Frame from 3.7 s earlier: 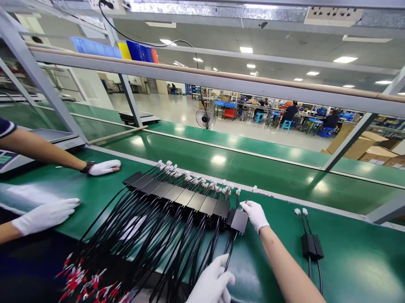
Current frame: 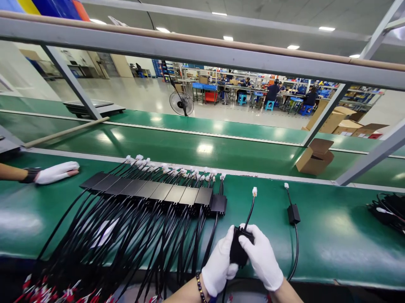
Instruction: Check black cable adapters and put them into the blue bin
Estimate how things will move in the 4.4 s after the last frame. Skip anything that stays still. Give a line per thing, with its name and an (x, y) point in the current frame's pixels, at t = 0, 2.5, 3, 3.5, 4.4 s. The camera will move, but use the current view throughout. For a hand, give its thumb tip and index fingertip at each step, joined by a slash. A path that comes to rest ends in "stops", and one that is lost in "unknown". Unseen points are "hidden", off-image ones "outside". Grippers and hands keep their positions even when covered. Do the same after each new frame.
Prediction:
right hand: (240, 234)/(239, 231) (232, 258)/(239, 224) (242, 246)/(241, 226) (236, 246)/(237, 225) (241, 244)/(240, 224)

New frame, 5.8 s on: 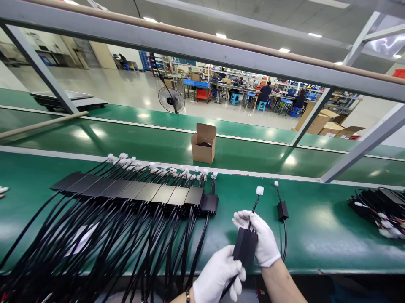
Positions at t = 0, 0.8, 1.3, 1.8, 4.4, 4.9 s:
black cable adapter: (246, 247) (247, 241) (244, 237) (239, 230) (209, 200) (209, 200)
black cable adapter: (282, 210) (282, 210) (282, 210) (282, 210) (228, 225) (223, 238)
left hand: (245, 259)/(245, 257) (243, 261)/(239, 236) (239, 266)/(237, 257) (233, 263)/(224, 225) (228, 260)/(229, 243) (223, 262)/(219, 246)
right hand: (252, 214)/(246, 214) (254, 211)/(246, 212) (256, 208)/(249, 213) (245, 209)/(239, 216) (232, 225)/(231, 207) (213, 250)/(219, 220)

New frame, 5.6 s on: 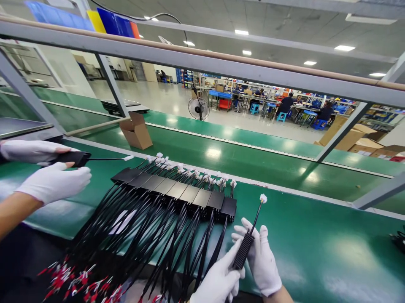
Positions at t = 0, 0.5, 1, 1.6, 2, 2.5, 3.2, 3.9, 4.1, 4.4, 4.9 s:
black cable adapter: (244, 251) (245, 244) (244, 248) (243, 252) (246, 258) (248, 261) (251, 258) (261, 256) (258, 254) (259, 251) (264, 248)
left hand: (239, 276)/(240, 239) (240, 267)/(230, 234) (249, 266)/(243, 253) (248, 265)/(244, 258) (249, 272)/(245, 266) (247, 288)/(250, 269) (246, 284)/(246, 246) (261, 292)/(260, 282) (257, 291)/(259, 272) (254, 292)/(252, 253) (263, 287)/(260, 253)
right hand: (264, 229)/(244, 221) (253, 234)/(248, 220) (247, 246)/(249, 223) (252, 246)/(247, 230) (260, 237)/(248, 237) (239, 253)/(250, 233) (256, 245)/(253, 226) (270, 252)/(262, 226) (264, 243)/(260, 225) (267, 235)/(257, 227) (269, 236)/(258, 227)

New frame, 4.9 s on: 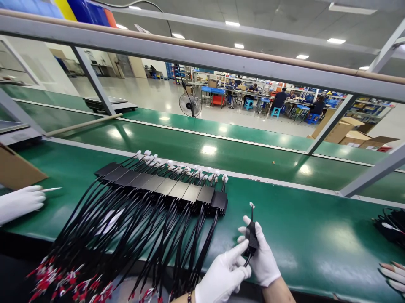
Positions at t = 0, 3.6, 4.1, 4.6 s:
black cable adapter: (252, 237) hidden hidden (220, 196)
black cable adapter: hidden hidden outside (263, 239)
black cable adapter: hidden hidden outside (255, 228)

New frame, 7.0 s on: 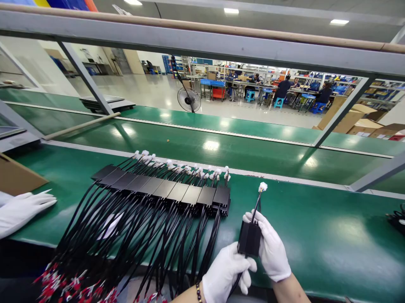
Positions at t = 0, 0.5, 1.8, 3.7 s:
black cable adapter: (249, 238) (254, 236) (249, 248) (242, 248)
left hand: (253, 261)/(252, 255) (251, 270)/(251, 231) (248, 268)/(249, 249) (255, 273)/(250, 250)
right hand: (263, 223)/(255, 213) (265, 220)/(251, 213) (245, 229)/(248, 233) (234, 253)/(246, 247)

